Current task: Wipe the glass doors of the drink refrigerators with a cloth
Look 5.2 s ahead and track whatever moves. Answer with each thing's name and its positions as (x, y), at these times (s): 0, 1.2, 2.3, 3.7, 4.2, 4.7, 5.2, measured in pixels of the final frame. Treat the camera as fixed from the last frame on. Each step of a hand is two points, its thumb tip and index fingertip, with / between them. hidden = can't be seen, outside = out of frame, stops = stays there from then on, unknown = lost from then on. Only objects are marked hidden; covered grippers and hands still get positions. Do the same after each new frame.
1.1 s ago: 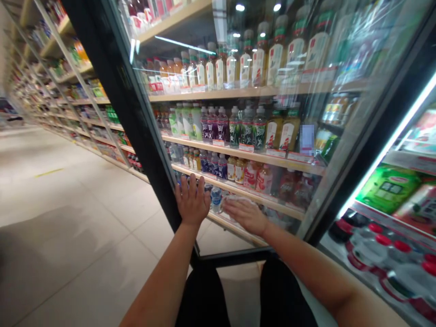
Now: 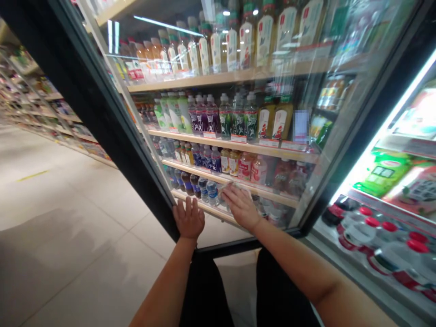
crumpled beige cloth: (228, 191) (299, 161) (301, 127) (206, 80) (235, 12) (279, 29) (307, 59)
left hand: (200, 209)/(195, 198) (207, 169)/(203, 152) (207, 170)/(204, 153) (185, 144)/(175, 117) (182, 105)/(160, 57) stops
right hand: (230, 206)/(219, 200) (290, 175)/(299, 160) (295, 135)/(301, 111) (206, 107)/(183, 83) (229, 71)/(207, 20) (266, 69)/(256, 20) (293, 84)/(293, 39)

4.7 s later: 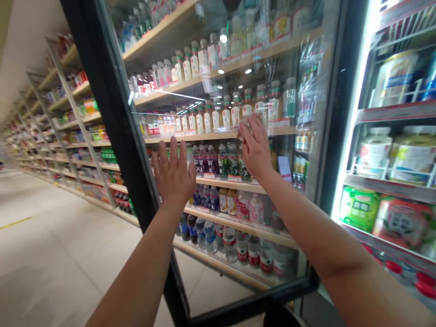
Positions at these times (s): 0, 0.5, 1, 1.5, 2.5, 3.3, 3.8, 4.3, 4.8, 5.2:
crumpled beige cloth: (251, 125) (270, 137) (283, 140) (305, 137) (274, 104) (217, 114) (214, 115) (234, 121) (263, 131) (288, 129)
right hand: (247, 142)/(237, 122) (266, 148)/(259, 128) (279, 150)/(275, 130) (300, 147)/(300, 129) (267, 114)/(265, 97) (212, 134)/(202, 116) (211, 138)/(197, 123) (227, 143)/(217, 128) (259, 146)/(250, 132) (283, 144)/(278, 127)

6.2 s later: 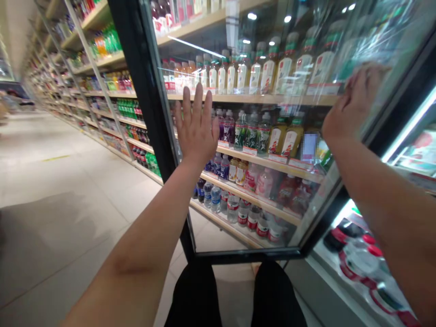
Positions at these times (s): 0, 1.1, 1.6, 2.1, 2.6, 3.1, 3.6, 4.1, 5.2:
crumpled beige cloth: (367, 78) (261, 55) (252, 110) (237, 152) (255, 154) (291, 131) (324, 129) (331, 130) (330, 46)
right hand: (343, 90)/(359, 63) (250, 83)/(244, 61) (245, 131)/(234, 112) (236, 165)/(220, 159) (255, 166)/(240, 160) (282, 154)/(275, 142) (308, 147)/(311, 128) (318, 146)/(323, 125) (310, 79)/(311, 48)

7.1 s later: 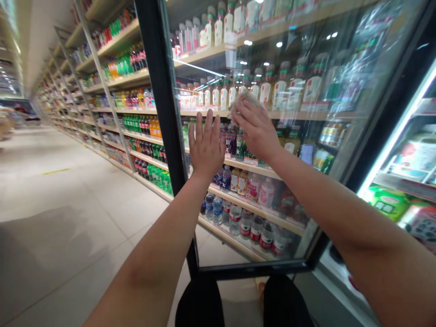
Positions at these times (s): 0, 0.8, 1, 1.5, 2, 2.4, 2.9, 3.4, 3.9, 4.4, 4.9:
crumpled beige cloth: (245, 105) (282, 114) (311, 97) (329, 110) (344, 99) (338, 20) (272, 25) (266, 27) (259, 28) (253, 29) outside
left hand: (223, 139)/(220, 115) (223, 139)/(220, 114) (223, 139)/(221, 114) (224, 139)/(218, 116) (223, 138)/(219, 116) (222, 140)/(220, 116) (222, 142)/(221, 116) (221, 142)/(220, 117) (222, 139)/(220, 117) (202, 81)/(194, 48) (209, 59)/(200, 18)
right hand: (245, 124)/(230, 112) (281, 129)/(269, 114) (301, 117)/(295, 97) (318, 123)/(315, 105) (327, 114)/(334, 89) (322, 41)/(328, 12) (264, 46)/(260, 21) outside (237, 39)/(238, 27) (242, 40)/(243, 25) (309, 7)/outside

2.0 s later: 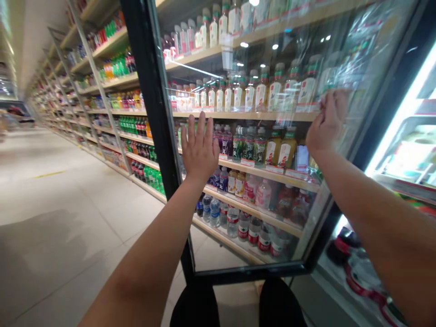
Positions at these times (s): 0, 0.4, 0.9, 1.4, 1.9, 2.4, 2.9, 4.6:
crumpled beige cloth: (337, 100) (328, 22) (263, 26) (256, 28) (250, 29) (243, 30) outside outside
left hand: (216, 141)/(212, 118) (215, 142)/(212, 118) (215, 144)/(213, 118) (214, 144)/(212, 119) (215, 142)/(212, 119) (193, 82)/(184, 49) (199, 61)/(189, 19) (226, 40)/outside
right hand: (321, 115)/(327, 90) (313, 42)/(318, 14) (255, 47)/(250, 22) outside (228, 40)/(228, 28) (232, 41)/(234, 26) (299, 9)/outside (335, 8)/outside

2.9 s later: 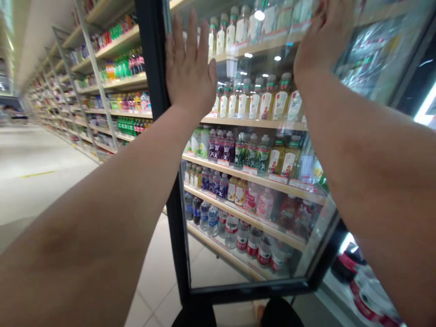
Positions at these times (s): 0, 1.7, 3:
crumpled beige cloth: (330, 5) outside (366, 38)
left hand: (214, 66)/(206, 23) (244, 46)/outside (251, 45)/(247, 2)
right hand: (319, 20)/outside (353, 22)/outside (301, 67)/(295, 43)

